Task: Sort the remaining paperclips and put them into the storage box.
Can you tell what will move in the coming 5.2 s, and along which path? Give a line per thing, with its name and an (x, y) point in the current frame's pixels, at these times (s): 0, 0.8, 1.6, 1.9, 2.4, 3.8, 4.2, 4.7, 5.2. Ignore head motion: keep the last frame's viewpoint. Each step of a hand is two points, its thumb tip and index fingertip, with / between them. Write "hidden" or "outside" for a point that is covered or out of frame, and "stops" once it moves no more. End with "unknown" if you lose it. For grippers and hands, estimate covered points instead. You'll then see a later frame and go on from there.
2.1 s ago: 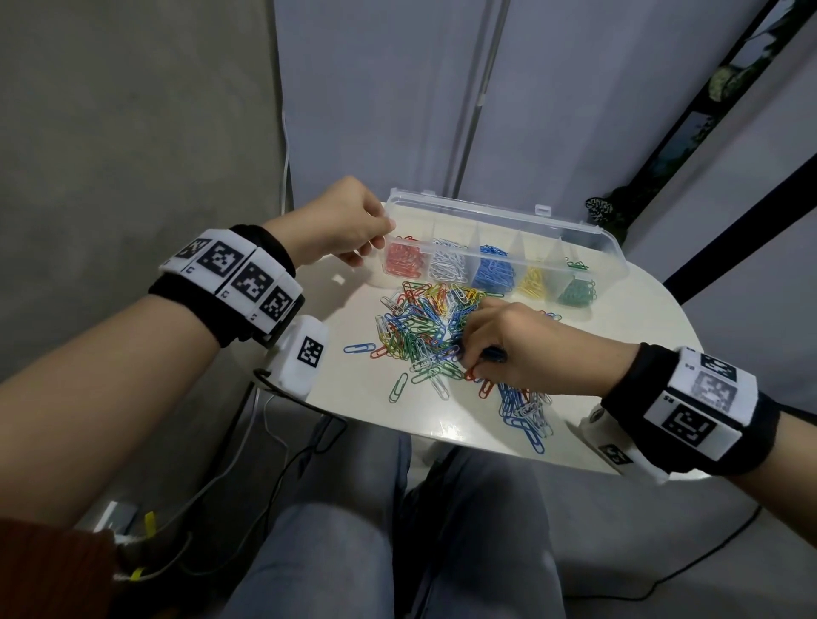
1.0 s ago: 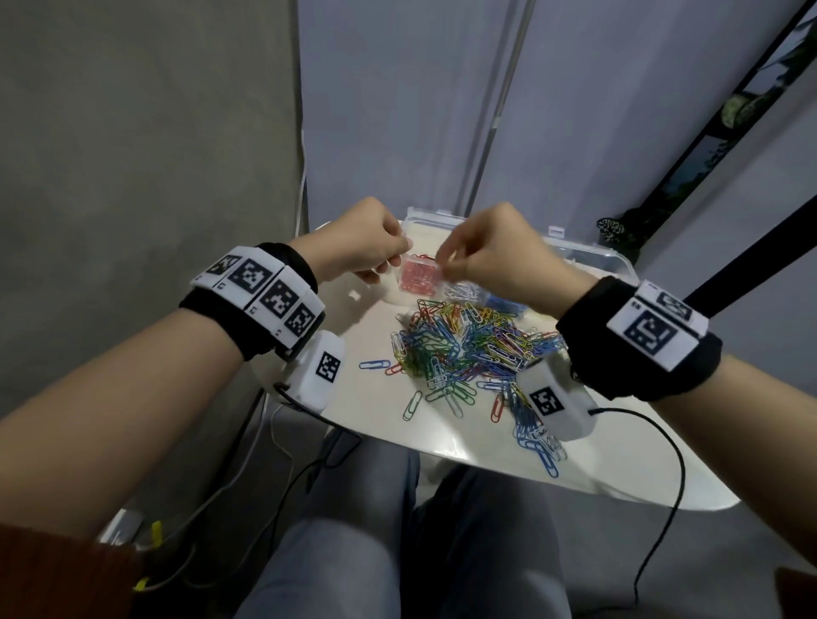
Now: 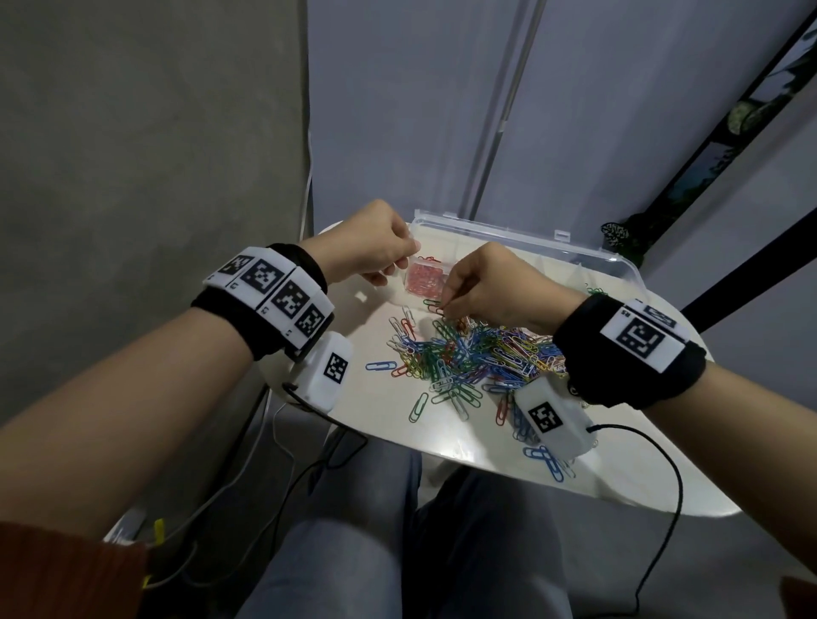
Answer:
red paperclip: (442, 306) (439, 244) hidden hidden hidden hidden hidden hidden hidden
green paperclip: hidden hidden hidden hidden hidden (467, 364) (501, 332) (616, 256) hidden
right hand: (447, 316)/(444, 308) (442, 244)/(443, 243) (470, 369)/(465, 361) (474, 336)/(477, 327) (487, 322)/(491, 325) (474, 367)/(486, 374) (505, 335)/(506, 331) (633, 253)/(630, 252) (555, 334)/(549, 325)

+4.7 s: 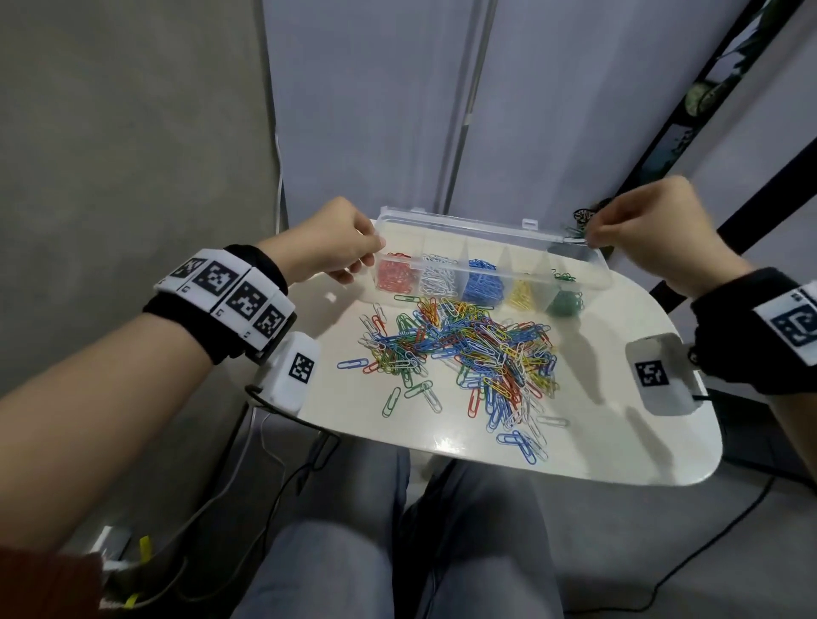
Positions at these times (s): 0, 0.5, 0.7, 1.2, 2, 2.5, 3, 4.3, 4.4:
yellow paperclip: hidden hidden hidden (534, 336) (533, 298) hidden hidden hidden hidden
green paperclip: hidden hidden hidden hidden hidden hidden hidden (557, 282) (556, 248)
right hand: (592, 236)/(590, 235) (522, 321)/(516, 312) (510, 354)/(502, 342) (541, 337)/(535, 336) (531, 301)/(533, 296) (542, 240)/(546, 225) (547, 360)/(539, 350) (555, 283)/(557, 272) (556, 250)/(560, 239)

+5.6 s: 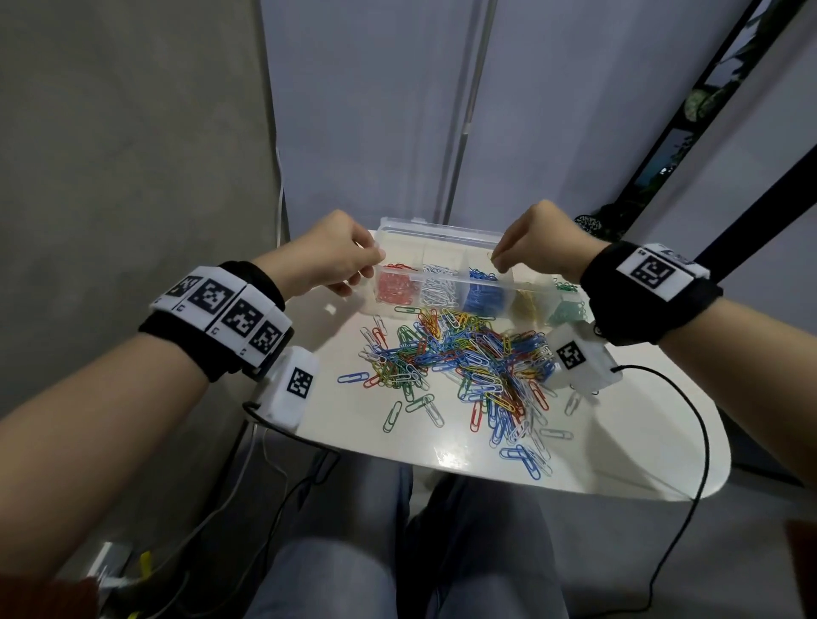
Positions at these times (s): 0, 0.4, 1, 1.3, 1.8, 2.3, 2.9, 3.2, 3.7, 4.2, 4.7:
yellow paperclip: hidden hidden hidden hidden hidden hidden hidden hidden (489, 332) (539, 247) hidden
right hand: (499, 268)/(494, 261) (533, 262)/(543, 249) (516, 348)/(516, 345) (547, 364)/(550, 360) (535, 369)/(537, 365) (537, 270)/(540, 258) (501, 383)/(499, 383) (483, 377)/(469, 366) (487, 338)/(491, 339) (543, 245)/(545, 242) (530, 330)/(521, 320)

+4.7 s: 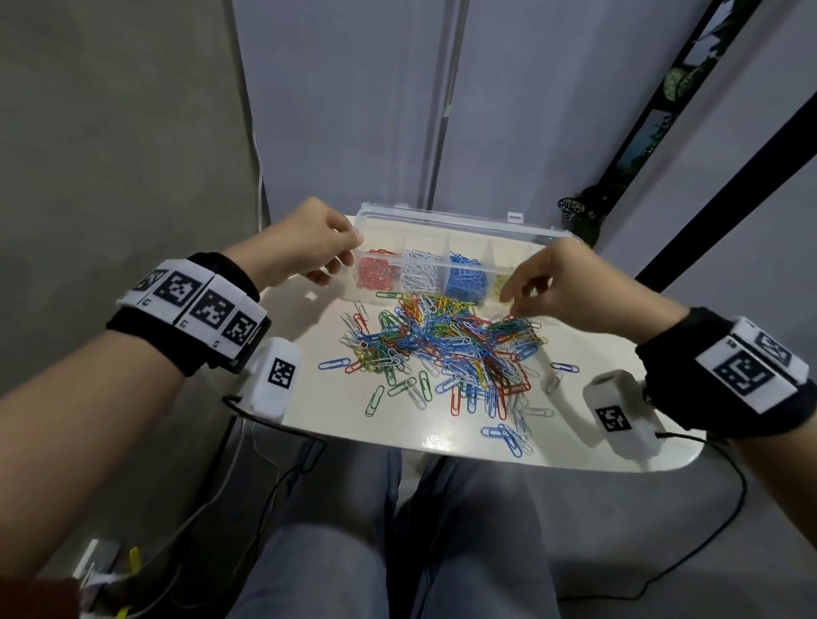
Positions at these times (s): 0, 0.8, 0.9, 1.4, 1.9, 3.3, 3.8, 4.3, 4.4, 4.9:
green paperclip: hidden hidden hidden hidden hidden hidden hidden (534, 342) (534, 342) (513, 331)
right hand: (511, 311)/(502, 301) (543, 316)/(539, 315) (542, 321)/(538, 320) (524, 338)/(527, 329) (515, 321)/(504, 314) (508, 343)/(517, 328) (514, 326)/(516, 328) (568, 238)/(574, 240) (564, 247)/(573, 241) (535, 346)/(530, 344)

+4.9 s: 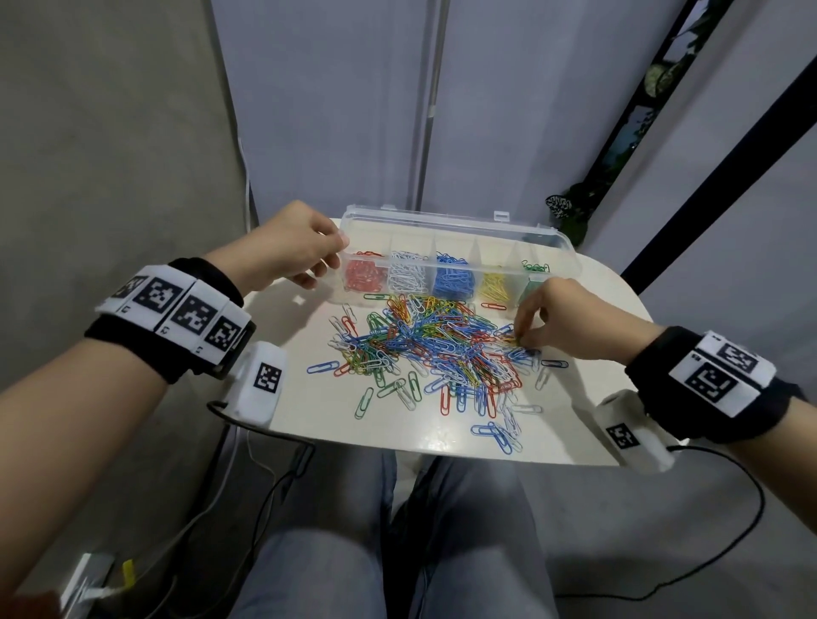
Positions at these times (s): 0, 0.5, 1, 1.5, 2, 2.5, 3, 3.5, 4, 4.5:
green paperclip: (502, 329) (482, 319) (508, 297) hidden hidden hidden hidden hidden hidden hidden
yellow paperclip: (535, 338) (535, 338) (535, 338) (535, 338) hidden hidden hidden (483, 314) (518, 231) hidden
right hand: (523, 343)/(518, 342) (486, 330)/(485, 323) (504, 295)/(509, 297) (552, 277)/(545, 268) (542, 345)/(529, 344) (543, 337)/(535, 338) (480, 328)/(470, 316) (482, 322)/(486, 320) (517, 238)/(519, 236) (565, 335)/(553, 323)

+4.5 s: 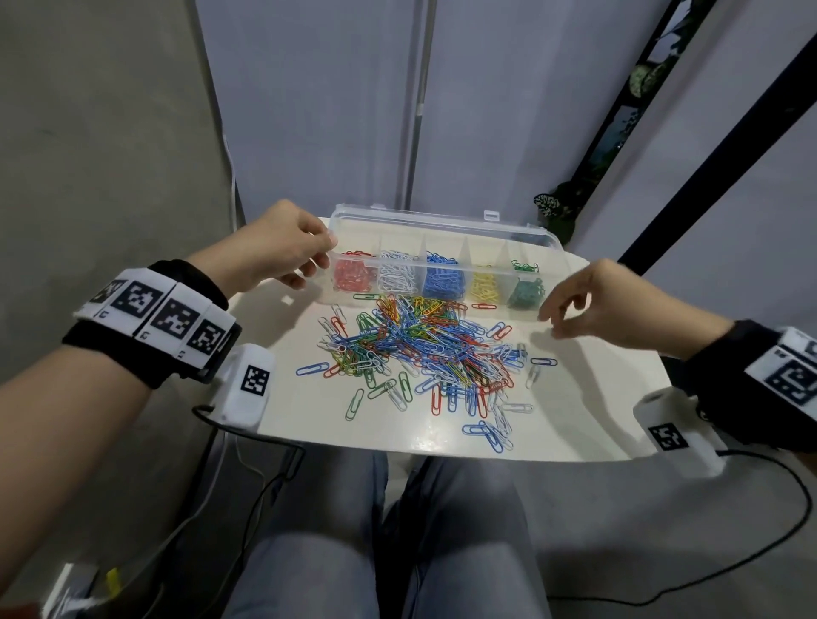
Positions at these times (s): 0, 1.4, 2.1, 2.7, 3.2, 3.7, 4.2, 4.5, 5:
blue paperclip: (544, 361) hidden hidden (476, 282) (465, 248) hidden hidden hidden hidden
green paperclip: hidden hidden hidden hidden hidden hidden (441, 326) (457, 303) (504, 251)
right hand: (554, 334)/(542, 322) (503, 351)/(500, 347) (457, 346)/(458, 335) (473, 300)/(479, 304) (464, 259)/(470, 268) (441, 250)/(447, 248) (448, 323)/(442, 321) (459, 296)/(461, 302) (499, 244)/(503, 249)

